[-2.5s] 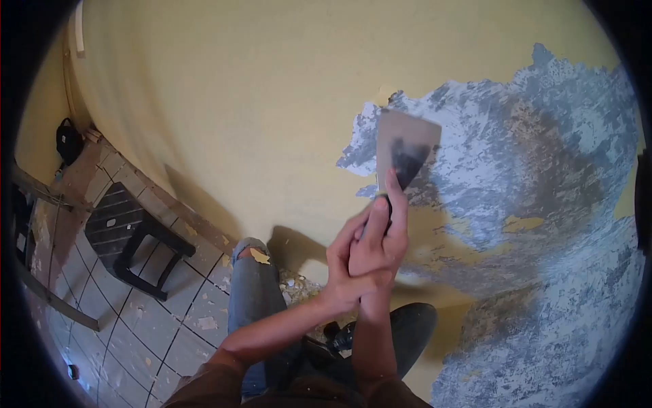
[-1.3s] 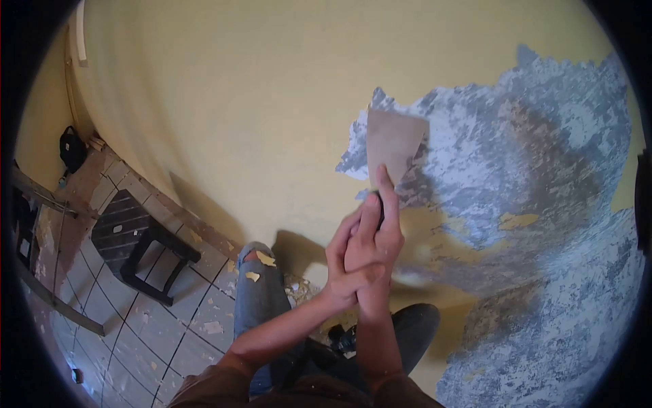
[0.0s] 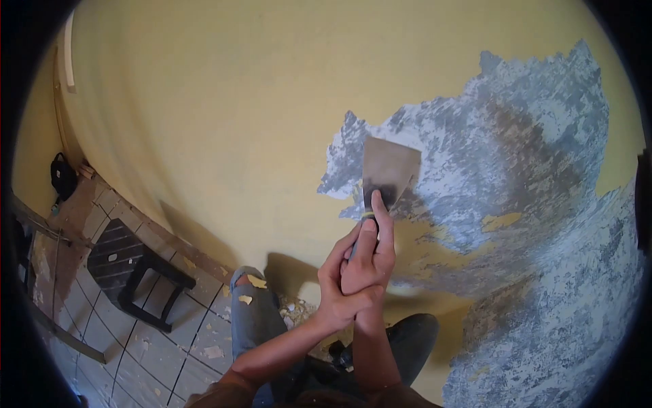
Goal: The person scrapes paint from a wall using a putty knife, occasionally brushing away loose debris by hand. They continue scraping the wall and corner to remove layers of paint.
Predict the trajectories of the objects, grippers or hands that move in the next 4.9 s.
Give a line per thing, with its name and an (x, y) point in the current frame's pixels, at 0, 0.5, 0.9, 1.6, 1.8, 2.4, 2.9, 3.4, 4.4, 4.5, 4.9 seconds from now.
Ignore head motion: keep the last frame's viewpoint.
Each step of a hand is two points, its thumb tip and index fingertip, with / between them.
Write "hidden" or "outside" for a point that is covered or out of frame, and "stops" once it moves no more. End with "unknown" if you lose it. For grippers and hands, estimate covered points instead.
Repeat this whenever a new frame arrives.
metal putty knife: (384, 190) (388, 179) (395, 168) (406, 148) (399, 179) (424, 171) (427, 165) (436, 162) (447, 139) (443, 160) (457, 161)
left hand: (376, 289)/(359, 225) (381, 279)/(365, 214) (384, 273)/(370, 204) (398, 262)/(380, 189) (389, 281)/(375, 214) (416, 281)/(398, 207) (417, 275)/(400, 201) (424, 271)/(408, 198) (441, 255)/(419, 186) (432, 274)/(409, 203) (449, 273)/(427, 200)
right hand: (372, 218)/(378, 189) (374, 210)/(377, 183) (381, 201)/(382, 176) (392, 184)/(394, 157) (387, 212)/(391, 184) (411, 208)/(412, 176) (416, 200)/(417, 172) (423, 198)/(425, 170) (438, 175)/(438, 144) (434, 197)/(435, 166) (450, 198)/(456, 166)

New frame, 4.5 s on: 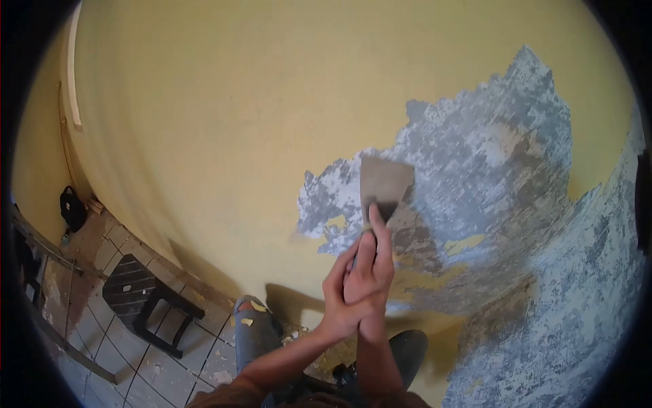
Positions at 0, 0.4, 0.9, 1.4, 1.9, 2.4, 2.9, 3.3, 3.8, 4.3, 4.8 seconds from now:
metal putty knife: (381, 204) (393, 203) (403, 186) (406, 197) (406, 211) (410, 181) (404, 200) (404, 193) (407, 187) (414, 171) (423, 169)
left hand: (376, 297)/(358, 241) (390, 296)/(372, 237) (397, 285)/(380, 226) (411, 289)/(390, 233) (408, 300)/(388, 241) (407, 283)/(389, 224) (407, 294)/(384, 233) (405, 284)/(386, 226) (410, 284)/(392, 224) (414, 273)/(397, 209) (429, 273)/(411, 211)
right hand: (370, 237)/(375, 210) (384, 236)/(392, 207) (393, 222)/(396, 194) (400, 228)/(399, 206) (399, 235)/(404, 206) (403, 217)/(404, 191) (400, 226)/(398, 201) (400, 227)/(403, 197) (402, 221)/(402, 193) (410, 206)/(413, 175) (418, 203)/(417, 178)

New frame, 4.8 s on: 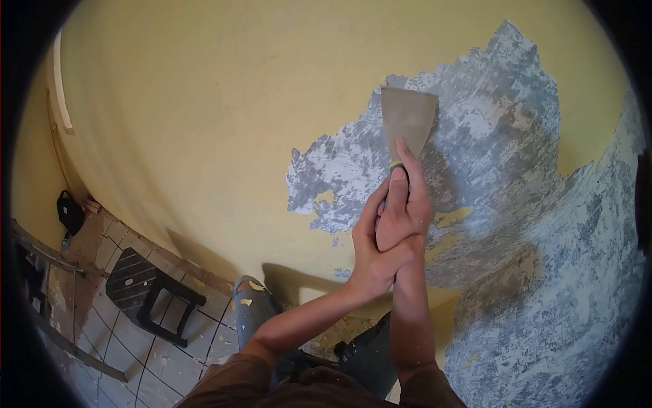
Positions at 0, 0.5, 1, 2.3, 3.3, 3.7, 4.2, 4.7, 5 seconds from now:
metal putty knife: (404, 141) (407, 136) (403, 138) (387, 141) (383, 165) (377, 160) (378, 169) (378, 148) (376, 133)
left hand: (413, 242)/(395, 182) (419, 234)/(395, 173) (418, 231)/(395, 176) (404, 236)/(385, 183) (397, 260)/(379, 206) (393, 253)/(375, 202) (391, 259)/(368, 202) (396, 244)/(378, 192) (397, 230)/(376, 178)
right hand: (401, 174)/(399, 150) (408, 170)/(406, 141) (406, 165)/(401, 139) (388, 171)/(385, 143) (385, 198)/(386, 167) (377, 193)/(376, 163) (376, 196)/(376, 168) (381, 179)/(379, 149) (380, 166)/(375, 143)

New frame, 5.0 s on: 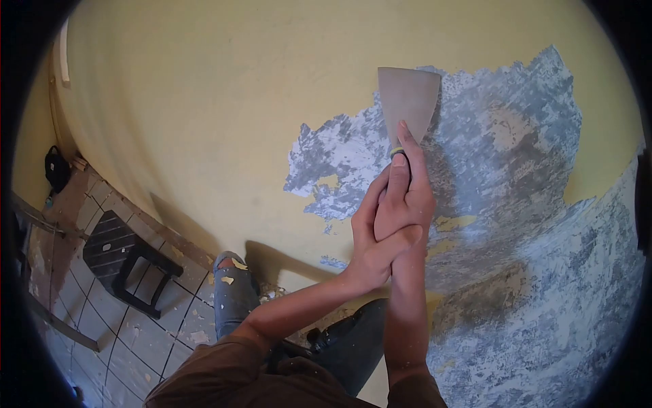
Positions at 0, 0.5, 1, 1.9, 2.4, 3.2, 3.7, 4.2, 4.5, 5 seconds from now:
metal putty knife: (404, 123) (388, 150) (386, 153) (373, 169) (370, 162) (367, 157) (370, 156) (370, 164) (369, 162) (355, 206)
left hand: (412, 232)/(393, 171) (390, 255)/(373, 192) (385, 249)/(369, 193) (373, 263)/(367, 211) (368, 256)/(365, 207) (370, 251)/(364, 200) (372, 252)/(366, 200) (369, 257)/(364, 203) (366, 261)/(359, 207) (354, 286)/(342, 235)
right hand: (405, 160)/(400, 134) (382, 185)/(387, 153) (381, 187)/(381, 161) (365, 202)/(375, 170) (365, 197)/(365, 170) (361, 192)/(369, 160) (364, 188)/(371, 156) (363, 192)/(366, 163) (362, 197)/(369, 164) (348, 234)/(353, 209)

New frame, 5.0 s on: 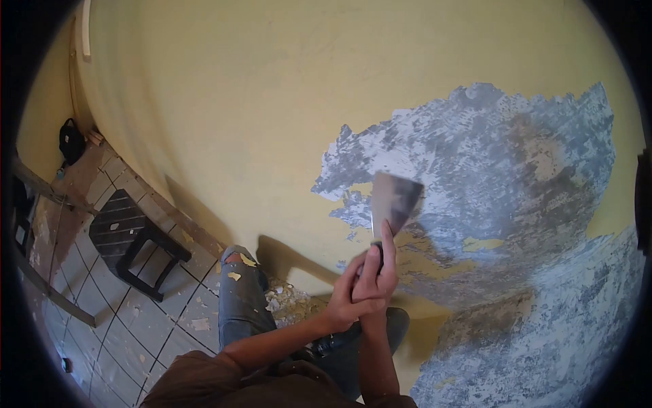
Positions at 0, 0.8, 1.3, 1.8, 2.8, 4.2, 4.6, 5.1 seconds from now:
metal putty knife: (389, 218) (344, 314) (341, 314) (337, 313) (355, 315) (587, 264) (579, 271) (575, 271)
left hand: (377, 301)/(370, 246) (224, 250)/(219, 236) (296, 330)/(301, 317) (272, 305)/(266, 285) (328, 331)/(329, 317) (564, 321)/(580, 271) (556, 325)/(572, 273) (562, 321)/(572, 270)
right hand: (379, 248)/(387, 222) (338, 326)/(341, 315) (334, 328)/(340, 315) (331, 329)/(339, 314) (339, 333)/(354, 317) (567, 267)/(573, 253) (565, 278)/(570, 264) (561, 279)/(563, 264)

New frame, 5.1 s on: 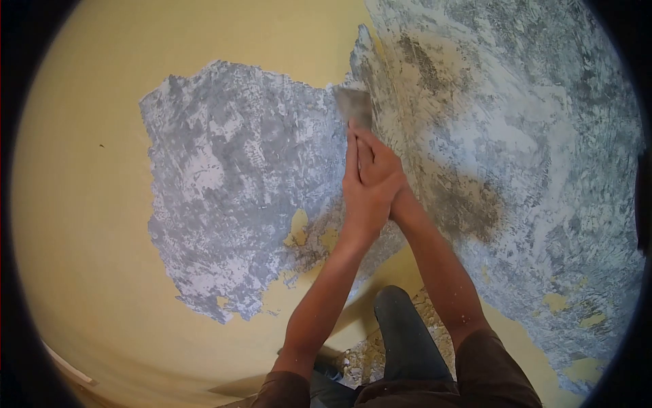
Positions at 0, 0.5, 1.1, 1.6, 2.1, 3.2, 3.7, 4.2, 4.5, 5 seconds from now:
metal putty knife: (357, 120) (363, 123) (360, 89) (368, 102) (366, 115) (374, 107) (371, 96) (372, 93) (366, 83) (372, 92)
left hand: (407, 160)/(358, 122) (411, 163)/(359, 125) (421, 139)/(367, 98) (415, 153)/(370, 113) (404, 142)/(355, 120) (424, 141)/(370, 113) (427, 131)/(367, 106) (431, 130)/(371, 104) (420, 121)/(363, 96) (420, 130)/(368, 100)
right hand: (361, 144)/(353, 131) (367, 139)/(357, 125) (361, 108)/(352, 97) (371, 114)/(364, 102) (371, 132)/(364, 119) (380, 122)/(371, 107) (379, 113)/(373, 103) (373, 120)/(364, 105) (373, 100)/(358, 95) (374, 109)/(367, 98)

